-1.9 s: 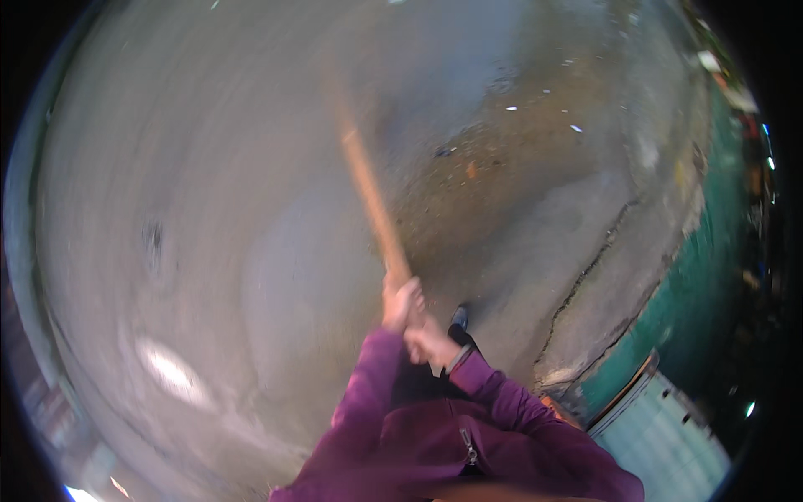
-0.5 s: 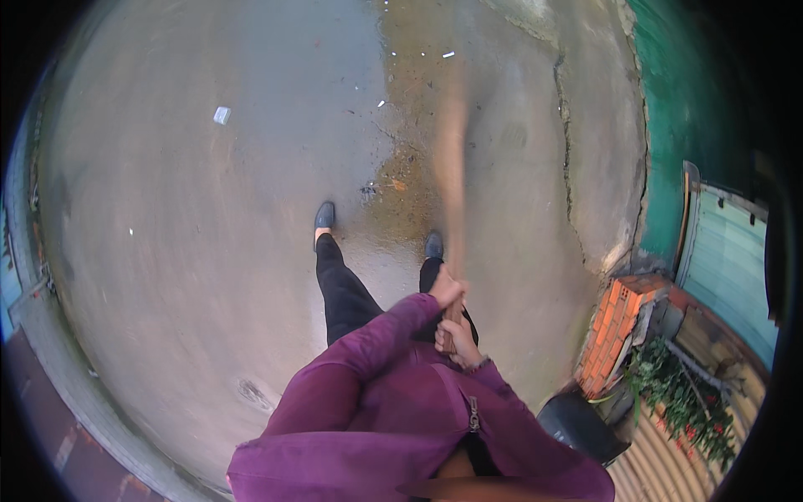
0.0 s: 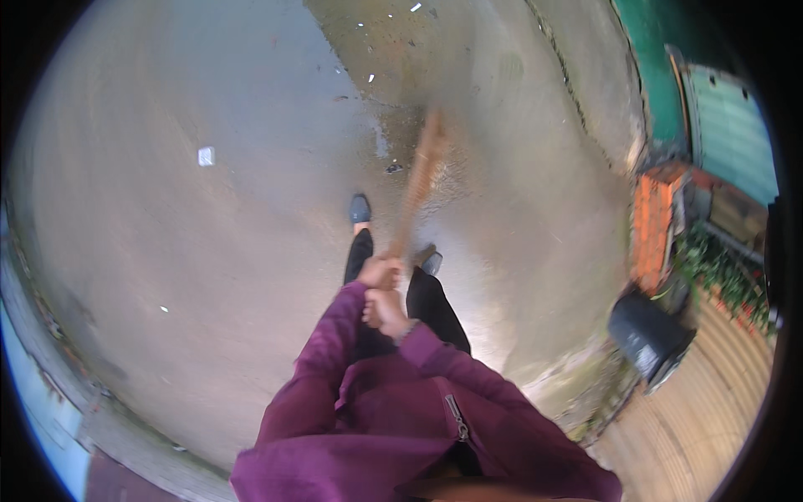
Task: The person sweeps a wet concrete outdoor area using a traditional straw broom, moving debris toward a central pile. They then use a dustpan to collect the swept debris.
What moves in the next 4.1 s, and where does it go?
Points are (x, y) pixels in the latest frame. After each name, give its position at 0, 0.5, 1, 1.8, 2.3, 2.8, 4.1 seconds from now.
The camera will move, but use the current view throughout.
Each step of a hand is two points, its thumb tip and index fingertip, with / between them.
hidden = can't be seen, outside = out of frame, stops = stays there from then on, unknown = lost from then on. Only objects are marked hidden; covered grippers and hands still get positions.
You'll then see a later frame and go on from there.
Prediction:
straw broom: (418, 188) (418, 231) (436, 270) (545, 240) (339, 108) (554, 103) (404, 22)
left hand: (406, 263)/(405, 261) (417, 316)/(403, 283) (407, 309)/(405, 305) (268, 326)/(270, 322) (275, 319)/(279, 313) (290, 287)/(291, 277) (312, 244)/(312, 234)
right hand: (373, 293)/(376, 296) (390, 354)/(393, 348) (390, 343)/(393, 346) (508, 255)/(510, 258) (343, 204)/(344, 203) (518, 143)/(523, 149) (418, 100)/(422, 103)

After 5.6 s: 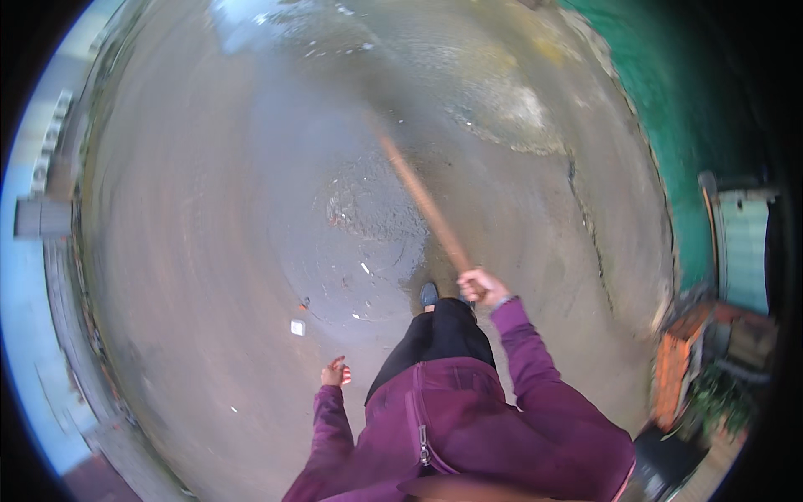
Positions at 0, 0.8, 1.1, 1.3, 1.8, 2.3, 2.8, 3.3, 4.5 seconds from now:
straw broom: (423, 201) (390, 153) (452, 84) (433, 110) (356, 85) (383, 27) (259, 74) outside (229, 16)
left hand: (344, 366)/(345, 357) (381, 315)/(384, 307) (380, 266)/(380, 255) (395, 316)/(394, 310) (393, 230)/(399, 257) (344, 190)/(349, 210) (322, 157)/(323, 171) (305, 156)/(308, 162) (271, 121)/(273, 129)
right hand: (461, 279)/(469, 279) (465, 199)/(471, 197) (482, 140)/(485, 139) (444, 172)/(448, 174) (437, 113)/(441, 112) (402, 56)/(404, 59) (310, 64)/(314, 64) outside (257, 7)/(260, 5)

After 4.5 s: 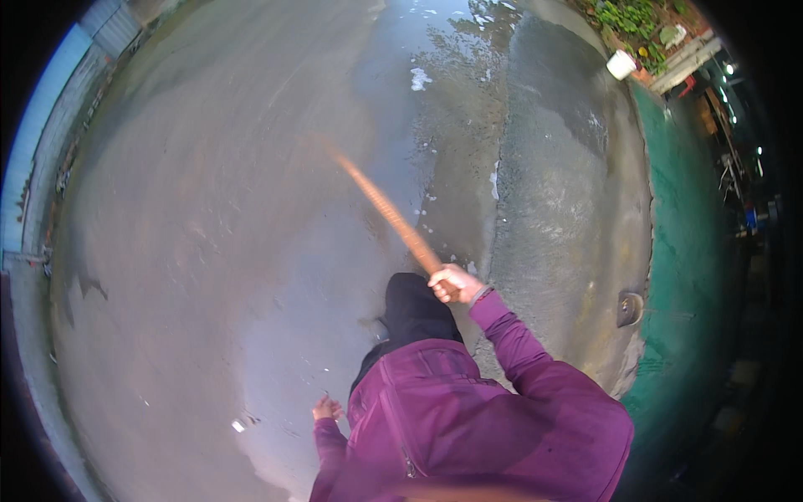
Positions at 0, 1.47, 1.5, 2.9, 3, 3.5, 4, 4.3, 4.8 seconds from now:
straw broom: (391, 216) (310, 232) (311, 250) (225, 401) (214, 395) (204, 320) (177, 393) (152, 357) (191, 418)
left hand: (331, 400)/(328, 395) (450, 409)/(443, 408) (455, 409)/(447, 407) (301, 392)/(309, 388) (255, 381)/(273, 366) (226, 302)/(232, 303) (184, 364)/(190, 365) (160, 339)/(163, 340) (183, 381)/(196, 390)
right hand: (433, 283)/(440, 279) (367, 262)/(367, 261) (363, 270)/(363, 267) (253, 394)/(253, 390) (229, 365)/(232, 363) (229, 335)/(229, 333) (187, 369)/(189, 366) (169, 358)/(170, 356) (176, 385)/(178, 382)

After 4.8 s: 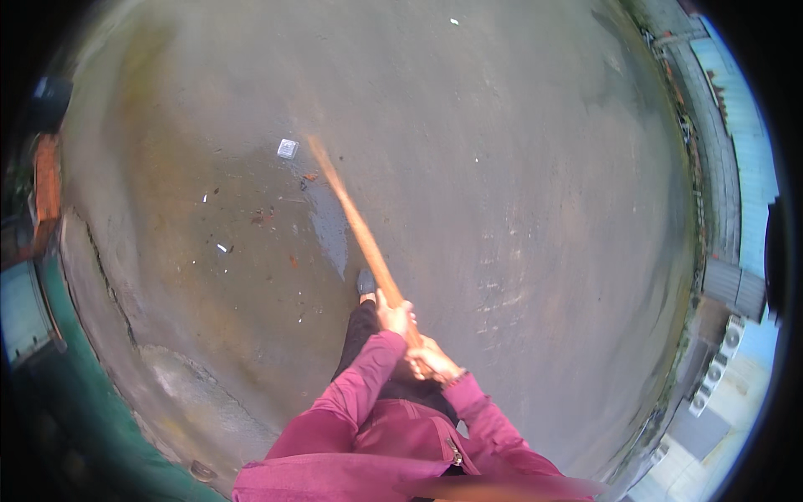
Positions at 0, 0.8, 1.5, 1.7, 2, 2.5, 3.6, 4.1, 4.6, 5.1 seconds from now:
straw broom: (361, 232) (317, 220) (487, 102) (425, 127) (415, 87) (539, 18) outside (342, 57) (274, 52) (264, 154)
square white plastic wrapper: (287, 148) (287, 148) (287, 148) (287, 148) (287, 148) (287, 148) (287, 148) (261, 151) (285, 230) (285, 230)
small white paper scrap: (454, 21) (454, 21) (454, 21) (454, 21) (454, 21) (454, 21) (454, 21) (296, 122) (284, 204) (284, 204)
left hand: (409, 304)/(386, 286) (396, 250)/(365, 254) (332, 354)/(333, 353) (355, 350)/(356, 350) (351, 220)/(352, 209) (298, 178)/(299, 175) (385, 83)/(377, 83) (477, 208)/(468, 205) (435, 248)/(423, 248) (521, 225)/(515, 226)
right hand: (409, 354)/(410, 344) (413, 291)/(414, 287) (486, 159)/(487, 165) (462, 211)/(466, 214) (482, 159)/(484, 159) (539, 56)/(540, 58) outside (413, 73)/(414, 74) (344, 36)/(347, 32) (341, 119)/(341, 116)

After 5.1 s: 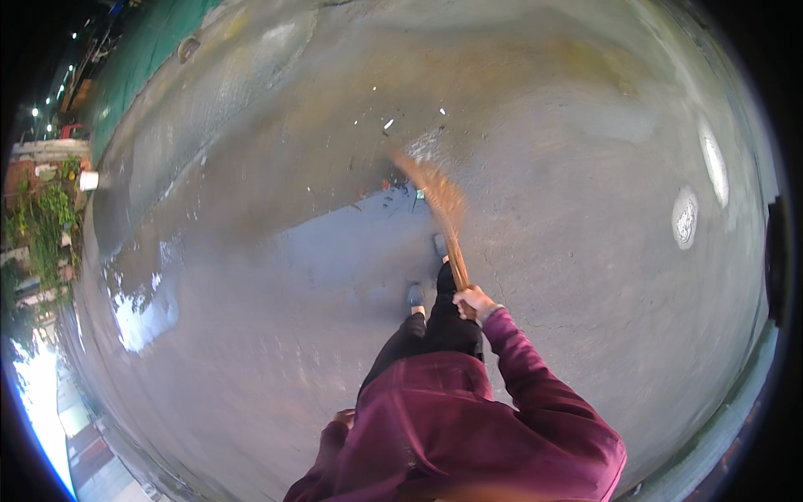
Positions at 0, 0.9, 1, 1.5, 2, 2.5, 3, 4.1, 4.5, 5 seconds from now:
straw broom: (447, 220) (478, 168) (469, 168) (414, 98) (423, 159) (251, 231) (312, 257) (390, 299) (360, 307) (236, 289)
left hand: (353, 410)/(355, 404) (385, 400)/(387, 396) (378, 371)/(378, 365) (401, 383)/(399, 374) (397, 359)/(395, 350) (340, 394)/(340, 386) (281, 359)/(280, 351) (309, 397)/(309, 388) (301, 377)/(303, 369) (236, 353)/(236, 347)
right hand: (458, 298)/(461, 298) (534, 231)/(536, 228) (543, 221)/(543, 218) (458, 144)/(462, 144) (516, 191)/(511, 182) (294, 245)/(300, 247) (352, 313)/(359, 315) (432, 355)/(436, 356) (412, 365)/(415, 367) (275, 341)/(277, 345)

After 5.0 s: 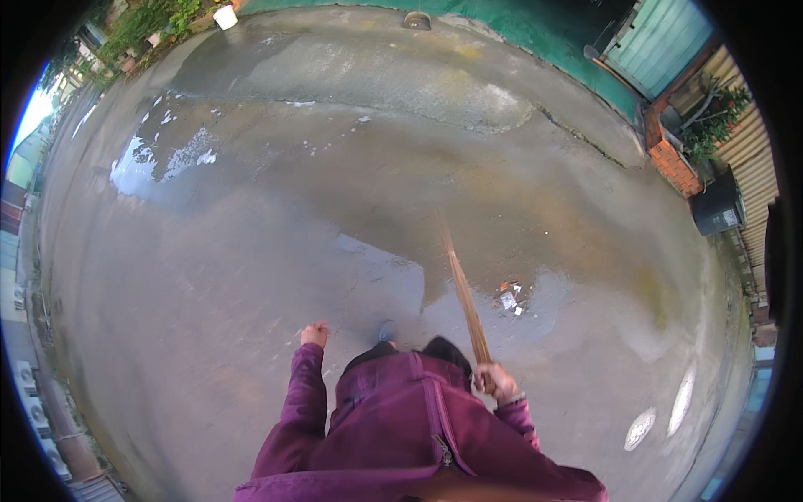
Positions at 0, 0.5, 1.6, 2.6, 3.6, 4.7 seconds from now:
straw broom: (464, 299) (378, 143) (440, 27) (344, 31) outside (495, 28)
left hand: (324, 330)/(327, 323) (313, 305)/(315, 298) (428, 48)/(430, 66) (338, 17)/(334, 23) outside (492, 28)/(491, 30)
right hand: (477, 370)/(480, 374) (403, 166)/(404, 173) (446, 47)/(449, 50) outside outside outside

